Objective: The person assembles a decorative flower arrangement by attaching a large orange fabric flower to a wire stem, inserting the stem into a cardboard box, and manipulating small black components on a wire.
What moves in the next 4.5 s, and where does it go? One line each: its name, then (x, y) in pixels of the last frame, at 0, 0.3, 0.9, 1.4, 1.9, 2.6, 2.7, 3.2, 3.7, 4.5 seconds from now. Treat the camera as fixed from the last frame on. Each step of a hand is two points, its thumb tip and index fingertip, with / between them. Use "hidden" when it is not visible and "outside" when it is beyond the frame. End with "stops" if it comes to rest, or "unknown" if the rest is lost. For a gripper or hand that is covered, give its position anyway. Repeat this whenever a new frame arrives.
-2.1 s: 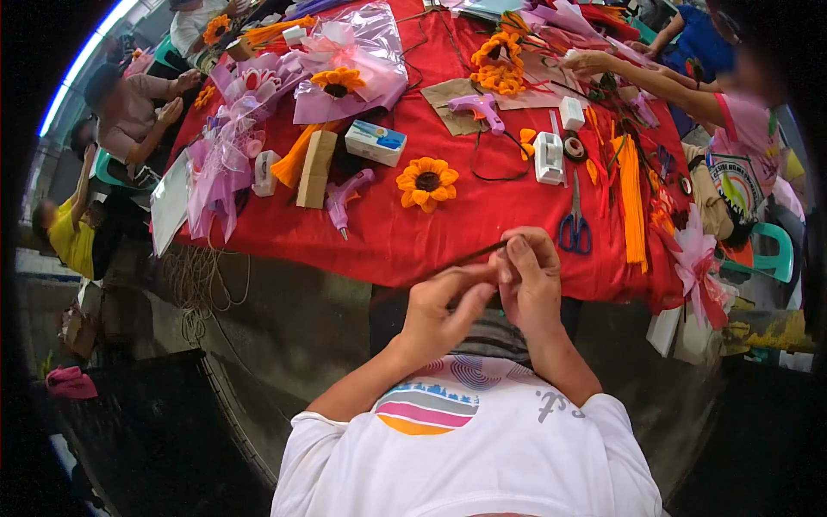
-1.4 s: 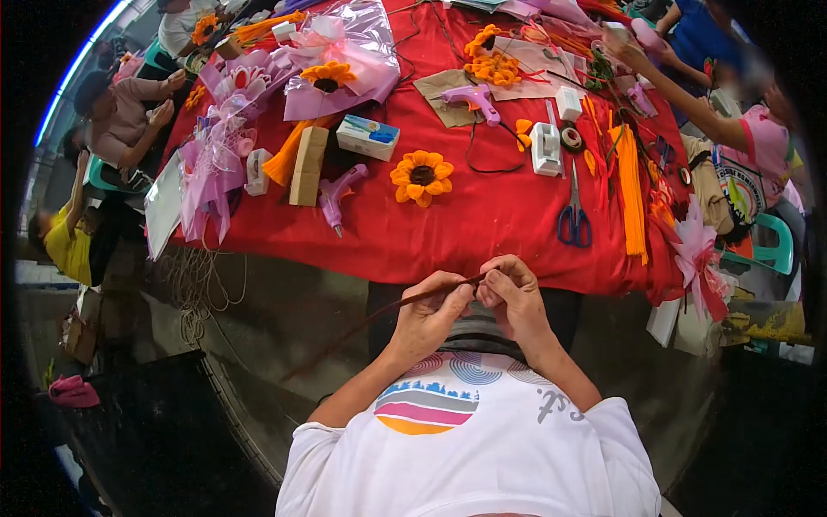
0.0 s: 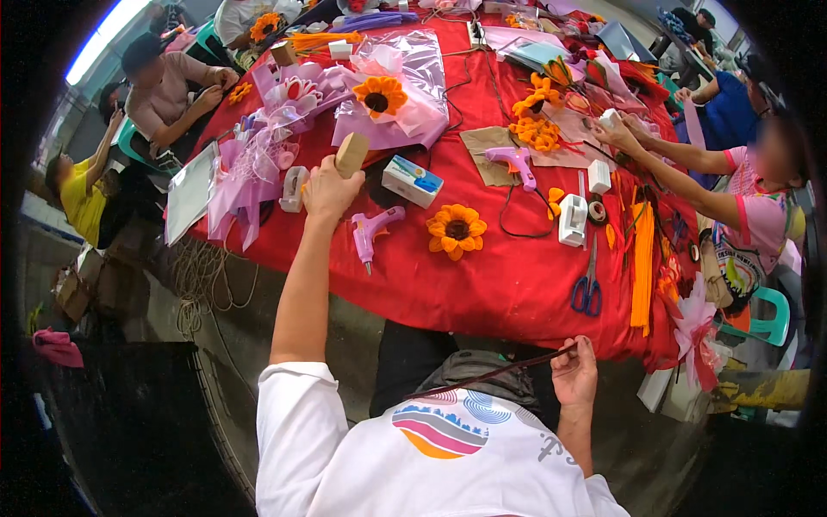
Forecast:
orange sunflower on wire stem in cardboard box: (354, 147) (348, 128) (357, 130) (434, 161) (463, 273) (529, 293) (534, 292) (599, 344) (583, 324) (683, 201)
dark brown pipe cleaners: (491, 374) (492, 377) (489, 373) (479, 381) (508, 361) (494, 387) (494, 388) (493, 389) (493, 389) (605, 356)
left hand: (359, 174)/(332, 158) (350, 151)/(326, 143) (374, 169)/(338, 140) (461, 233)/(433, 189) (488, 305)/(479, 265) (452, 304)/(439, 224) (395, 272)/(404, 170) (312, 224)/(349, 110) (250, 172)/(347, 75) outside
right hand: (584, 340)/(582, 339) (585, 341)/(582, 340) (581, 341)/(580, 341) (544, 314)/(543, 310) (506, 298)/(527, 257) (469, 318)/(499, 263) (470, 316)/(500, 264) (471, 316)/(500, 269) (466, 318)/(495, 261) (582, 335)/(511, 227)

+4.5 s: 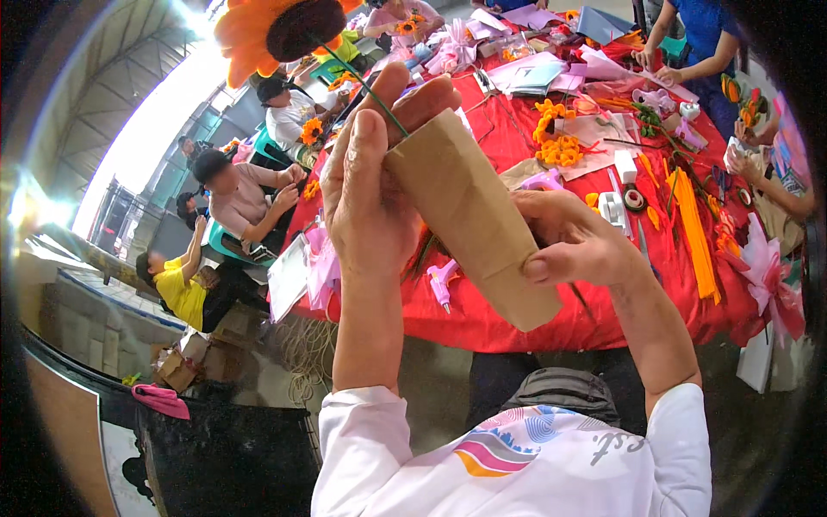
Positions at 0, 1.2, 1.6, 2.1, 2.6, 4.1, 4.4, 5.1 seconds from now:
orange sunflower on wire stem in cardboard box: (433, 162) (462, 194) (398, 261) (394, 244) (420, 230) (393, 221) (394, 223) (452, 264)
dark brown pipe cleaners: (578, 295) (561, 298) (547, 273) hidden hidden (661, 324) (645, 334) (520, 301)
left hand: (355, 117)/(395, 71) (502, 252)/(477, 210) (444, 287)/(415, 254) (406, 265)/(397, 249) (425, 247)/(421, 239) (406, 244)/(387, 230) (417, 253)/(389, 234) (489, 305)/(455, 285)
right hand: (526, 274)/(471, 224) (498, 266)/(487, 213) (518, 280)/(523, 231) (643, 305)/(652, 275) (698, 305)/(683, 310) (659, 330)/(656, 325) (645, 336)/(640, 331) (493, 324)/(502, 268)

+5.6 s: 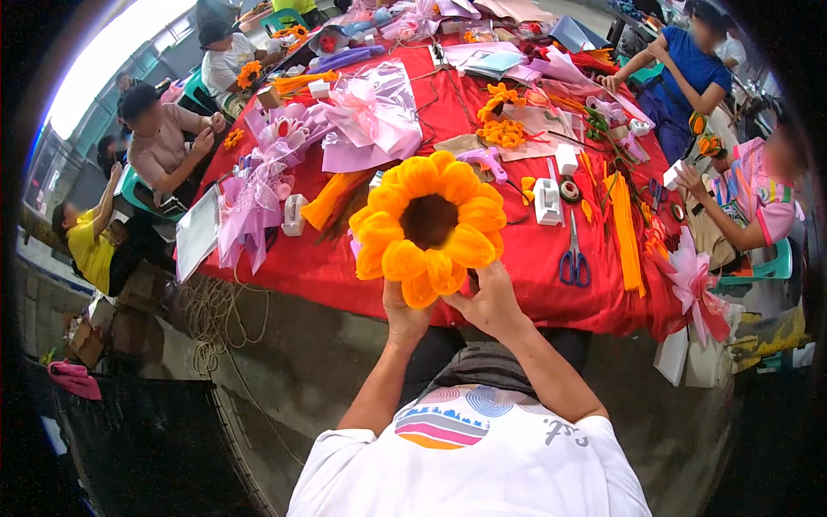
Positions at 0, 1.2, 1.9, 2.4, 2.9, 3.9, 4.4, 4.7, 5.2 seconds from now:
orange sunflower on wire stem in cardboard box: (429, 235) (466, 238) (462, 230) (474, 211) (464, 210) (500, 240) (505, 253) (500, 259) (489, 255)
dark brown pipe cleaners: (473, 280) (489, 262) (473, 240) (495, 233) (505, 222) (517, 257) (523, 274) (521, 274) (509, 273)
left hand: (436, 286)/(417, 264) (435, 271)/(428, 238) (431, 210)/(438, 202) (433, 246)/(441, 230) (425, 256)/(440, 250) (492, 307)/(497, 280) (447, 258)/(446, 244) (465, 243)/(468, 233) (486, 259)/(490, 249)
right hand: (440, 292)/(458, 246) (459, 280)/(478, 240) (453, 265)/(473, 229) (472, 254)/(502, 218) (485, 247)/(511, 213) (491, 266)/(519, 232) (490, 285)/(509, 247) (497, 291)/(501, 251) (487, 297)/(488, 252)

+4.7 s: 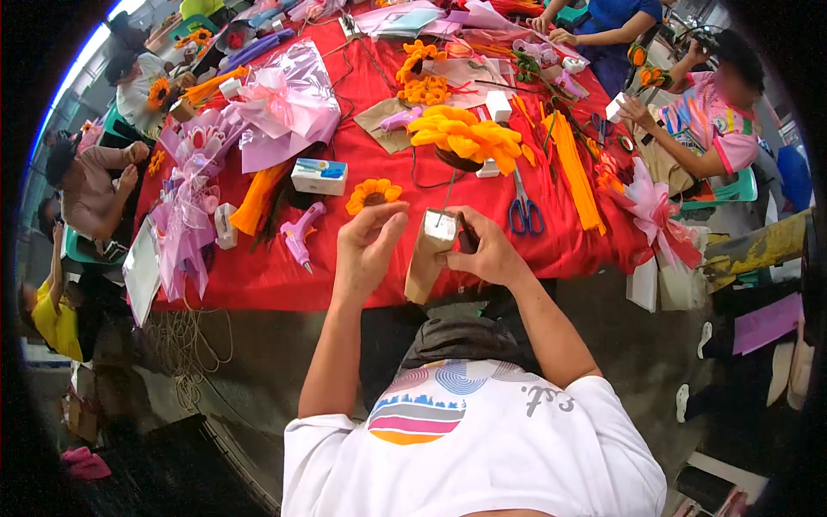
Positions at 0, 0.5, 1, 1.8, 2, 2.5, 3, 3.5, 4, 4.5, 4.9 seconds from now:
orange sunflower on wire stem in cardboard box: (441, 226) (428, 225) (403, 206) (359, 212) (346, 240) (342, 273) (347, 269) (345, 252) (362, 250) (364, 248) (355, 245)
dark brown pipe cleaners: (468, 238) (454, 240) (439, 237) (455, 225) (458, 263) (453, 282) (455, 277) (440, 253) (450, 227) (418, 216) (417, 228)
left hand: (399, 219)/(400, 207) (424, 231)/(427, 219) (399, 219)/(401, 208) (365, 232)/(366, 220) (362, 265)/(354, 253) (359, 291)/(352, 269) (359, 286)/(345, 259) (381, 288)/(373, 271) (351, 248)/(357, 236) (347, 238)/(351, 229) (357, 248)/(359, 236)
right hand: (445, 261)/(440, 218) (436, 270)/(427, 222) (413, 259)/(413, 208) (418, 238)/(413, 223) (429, 252)/(416, 244) (413, 304)/(404, 261) (413, 306)/(405, 232) (400, 284)/(395, 207) (428, 231)/(417, 226) (430, 223)/(413, 199) (412, 240)/(396, 224)

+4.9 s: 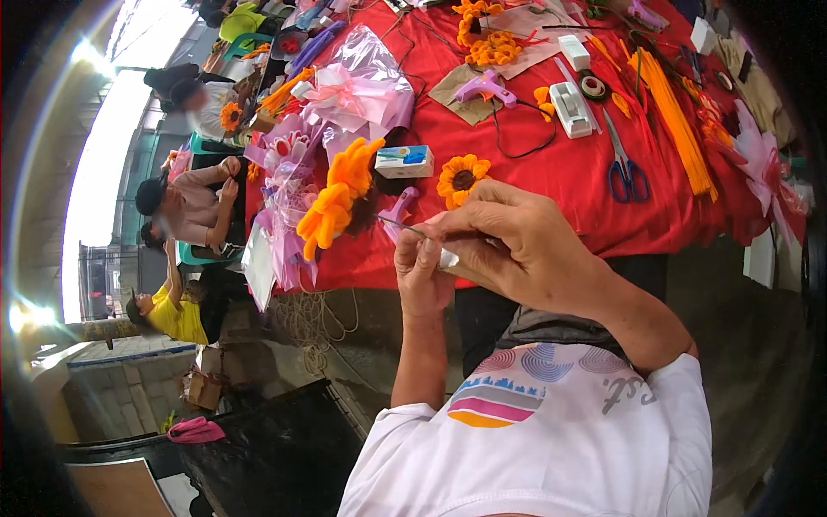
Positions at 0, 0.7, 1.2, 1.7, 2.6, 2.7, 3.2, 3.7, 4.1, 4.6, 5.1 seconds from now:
orange sunflower on wire stem in cardboard box: (426, 243) (425, 238) (429, 234) (413, 227) (440, 249) (441, 250) (414, 224) (441, 210) (445, 201) (469, 184) (480, 200)
dark brown pipe cleaners: (465, 235) (514, 206) (511, 210) (493, 228) (487, 194) (484, 191) (495, 241) (510, 223) (510, 216) (531, 217) (458, 344)
left hand: (429, 246)/(429, 234) (450, 260)/(441, 242) (457, 258)/(444, 235) (459, 254)/(451, 238) (442, 255)/(447, 246) (441, 258)/(447, 250) (452, 251)/(440, 229) (452, 241)/(443, 224) (459, 234)/(447, 221) (469, 222)/(459, 215) (472, 221)/(454, 206)
right hand: (459, 250)/(442, 234) (486, 229)/(463, 222) (483, 234)/(456, 220) (451, 276)/(444, 227) (444, 209)/(430, 183) (436, 222)/(423, 164) (440, 276)/(459, 149) (459, 262)/(489, 141) (458, 274)/(510, 132) (465, 265)/(526, 147) (455, 320)/(420, 268)

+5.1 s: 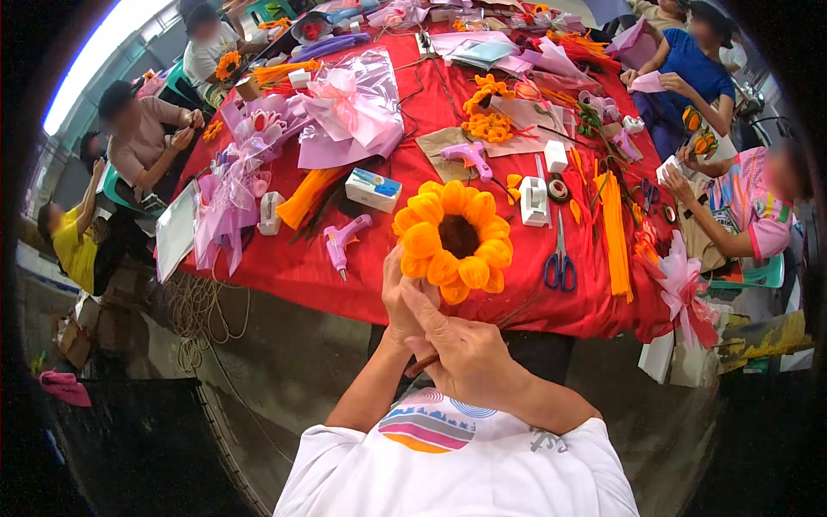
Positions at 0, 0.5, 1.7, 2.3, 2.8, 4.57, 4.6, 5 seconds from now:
orange sunflower on wire stem in cardboard box: (451, 248) (454, 272) (313, 213) (317, 207) (315, 208) (324, 202) stops
dark brown pipe cleaners: (421, 366) hidden (589, 363) (581, 361) (577, 360) (530, 310) (527, 310) (514, 316)
left hand: (436, 263)/(427, 244) (443, 276)/(426, 247) (318, 185)/(320, 186) (322, 182)/(323, 181) (315, 181)/(320, 181) (497, 320)/(501, 315) (499, 323)/(503, 317) (485, 317)/(485, 309)
right hand: (415, 345)/(411, 287) (428, 385)/(405, 309) (591, 326)/(584, 315) (578, 324)/(571, 314) (573, 326)/(568, 312) (533, 321)/(535, 310) (529, 321)/(531, 312) (524, 323)/(521, 320)

